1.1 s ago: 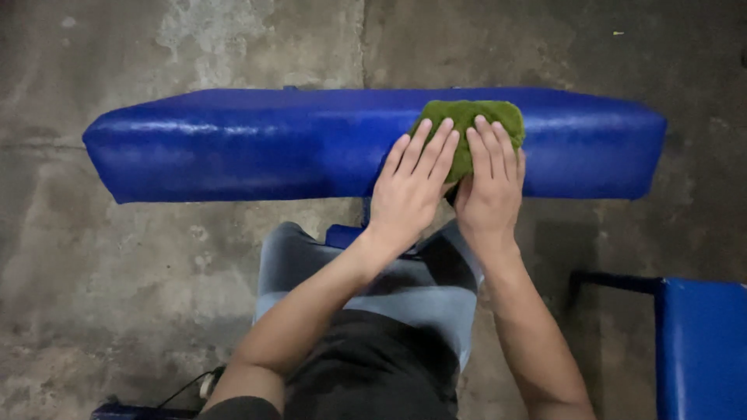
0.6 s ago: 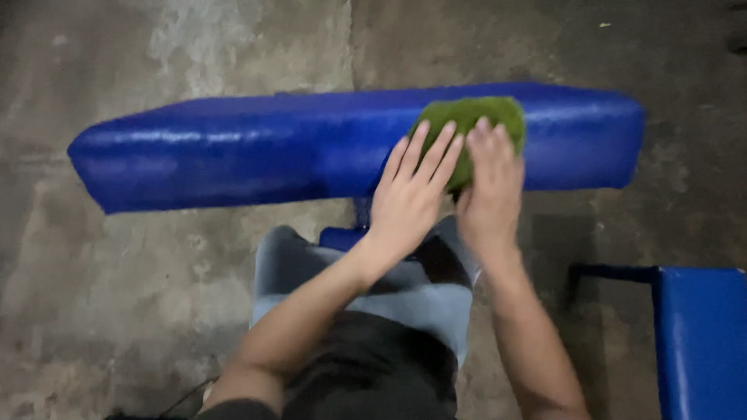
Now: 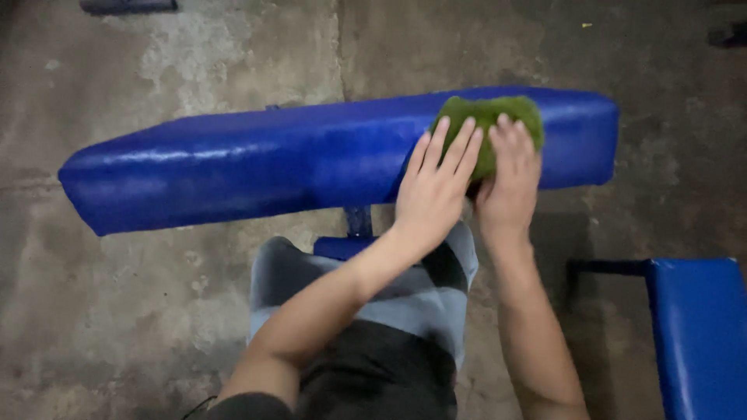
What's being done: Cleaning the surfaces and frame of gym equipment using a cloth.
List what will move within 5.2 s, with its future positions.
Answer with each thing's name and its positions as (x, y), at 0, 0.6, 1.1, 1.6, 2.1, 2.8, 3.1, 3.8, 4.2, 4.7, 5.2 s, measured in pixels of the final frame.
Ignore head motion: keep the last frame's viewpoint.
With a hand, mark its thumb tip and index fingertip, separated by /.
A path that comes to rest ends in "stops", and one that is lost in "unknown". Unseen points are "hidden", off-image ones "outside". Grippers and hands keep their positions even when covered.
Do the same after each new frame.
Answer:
green cloth: (487, 133) (457, 163) (454, 192) (469, 253) (453, 258) (460, 216) (465, 217) (456, 214) (427, 220) (393, 293) (331, 265)
left hand: (456, 181)/(476, 130) (438, 205)/(444, 163) (435, 239)/(441, 197) (457, 305)/(459, 263) (435, 309)/(446, 270) (460, 262)/(463, 220) (455, 265)/(462, 222) (417, 257)/(432, 222) (393, 250)/(403, 211) (360, 323)/(371, 289) (297, 313)/(306, 277)
right hand: (494, 170)/(493, 131) (471, 196)/(460, 161) (459, 219)/(455, 192) (483, 286)/(477, 257) (458, 289)/(460, 260) (464, 236)/(485, 212) (464, 239)/(487, 215) (452, 251)/(462, 215) (432, 246)/(434, 208) (403, 324)/(404, 284) (347, 307)/(335, 260)

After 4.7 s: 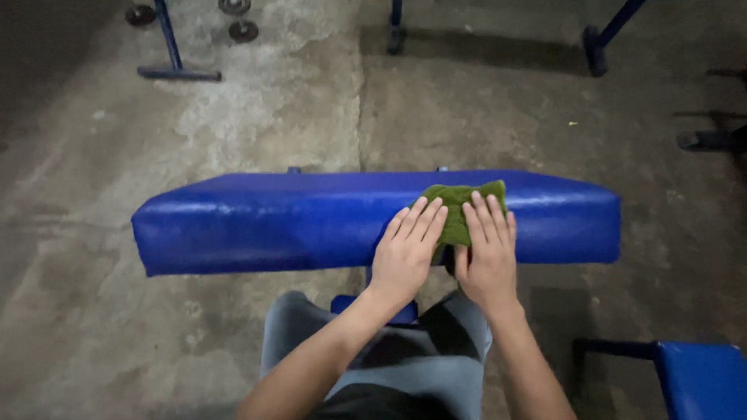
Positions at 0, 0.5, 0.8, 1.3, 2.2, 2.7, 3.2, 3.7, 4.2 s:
green cloth: (460, 212) (410, 180) (399, 191) (390, 161) (377, 132) (374, 118) (370, 136) (367, 139) (361, 151)
left hand: (429, 241)/(442, 207) (377, 225)/(392, 185) (369, 234)/(382, 196) (365, 206)/(381, 167) (360, 170)/(359, 123) (344, 159)/(346, 112) (334, 183)/(343, 138) (335, 184)/(339, 144) (334, 197)/(338, 159)
right hand: (465, 246)/(470, 205) (417, 226)/(414, 175) (412, 234)/(404, 187) (405, 202)/(396, 161) (382, 174)/(380, 120) (384, 159)/(372, 108) (381, 170)/(358, 134) (378, 180)/(355, 146) (380, 195)/(358, 156)

